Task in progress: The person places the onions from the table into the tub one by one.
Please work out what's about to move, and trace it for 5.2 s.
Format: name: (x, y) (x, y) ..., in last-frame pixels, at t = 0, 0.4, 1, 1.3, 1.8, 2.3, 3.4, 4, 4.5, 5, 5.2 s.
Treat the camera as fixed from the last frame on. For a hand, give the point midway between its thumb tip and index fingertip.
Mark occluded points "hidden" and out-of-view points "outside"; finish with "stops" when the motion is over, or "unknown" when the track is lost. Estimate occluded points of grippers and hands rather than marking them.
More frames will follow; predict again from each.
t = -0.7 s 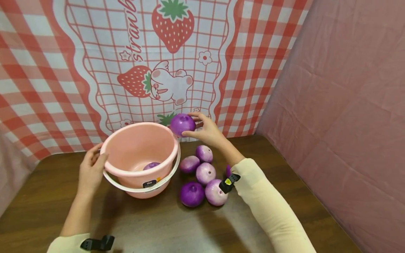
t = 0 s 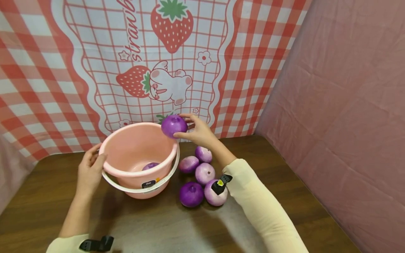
purple onion: (174, 126) (168, 128) (161, 128) (156, 128) (149, 132) (144, 134) (136, 138) (136, 140) (136, 146) (144, 161) (144, 161)
right hand: (180, 125) (175, 126) (168, 127) (164, 127) (156, 130) (150, 132) (141, 136) (140, 137) (141, 138) (143, 139) (144, 136)

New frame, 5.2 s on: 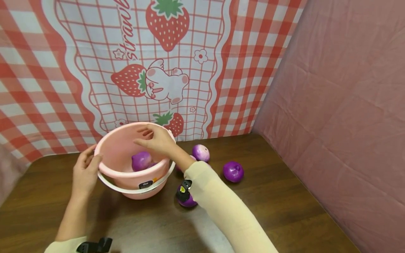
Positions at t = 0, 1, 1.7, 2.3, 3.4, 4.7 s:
dark purple onion: (233, 171) (233, 171) (233, 171) (233, 171) (233, 171) (228, 156)
right hand: (141, 136) (181, 125) (215, 138) (232, 154) (234, 162) (228, 148)

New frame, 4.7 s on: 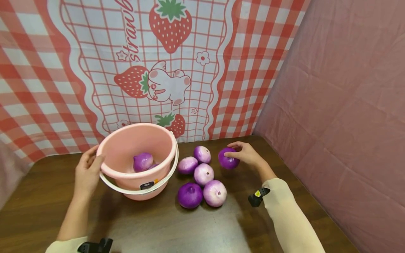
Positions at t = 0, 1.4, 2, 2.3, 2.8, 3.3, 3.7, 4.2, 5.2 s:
dark purple onion: (229, 158) (222, 149) (218, 145) (214, 143) (209, 139) (201, 137) (193, 135) (185, 135) (168, 135)
right hand: (230, 150) (222, 141) (219, 137) (216, 134) (210, 131) (201, 128) (193, 127) (186, 126) (169, 126)

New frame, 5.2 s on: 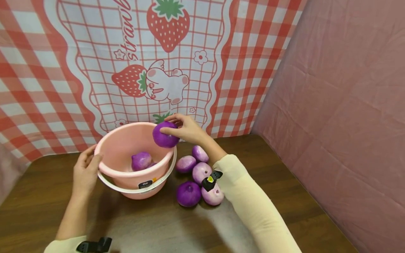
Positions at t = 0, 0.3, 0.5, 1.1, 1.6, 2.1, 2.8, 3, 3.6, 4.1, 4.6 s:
dark purple onion: (166, 134) (158, 136) (155, 137) (148, 140) (141, 143) (135, 147) (132, 146) (133, 146) (133, 146) (129, 170) (129, 170)
right hand: (167, 125) (160, 126) (157, 128) (149, 131) (143, 134) (135, 138) (132, 139) (133, 139) (133, 140) (139, 134) (147, 129)

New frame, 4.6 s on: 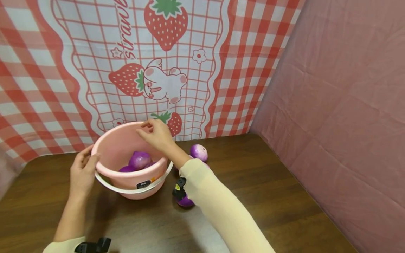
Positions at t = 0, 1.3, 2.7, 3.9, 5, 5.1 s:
purple and white onion: (199, 153) (199, 153) (199, 153) (198, 151) (204, 146) (205, 145)
right hand: (145, 129) (177, 127) (205, 146) (204, 150) (210, 145) (210, 145)

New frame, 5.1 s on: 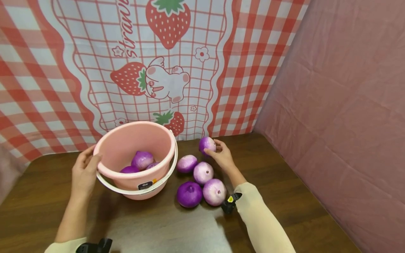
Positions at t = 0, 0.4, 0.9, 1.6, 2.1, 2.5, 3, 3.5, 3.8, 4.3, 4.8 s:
purple and white onion: (208, 146) (210, 144) (210, 139) (208, 130) (206, 128) (204, 127) (200, 125) (196, 124) (192, 123) (187, 122) (180, 120)
right hand: (213, 144) (216, 142) (217, 138) (215, 130) (214, 128) (212, 126) (208, 125) (203, 123) (200, 123) (194, 122) (187, 120)

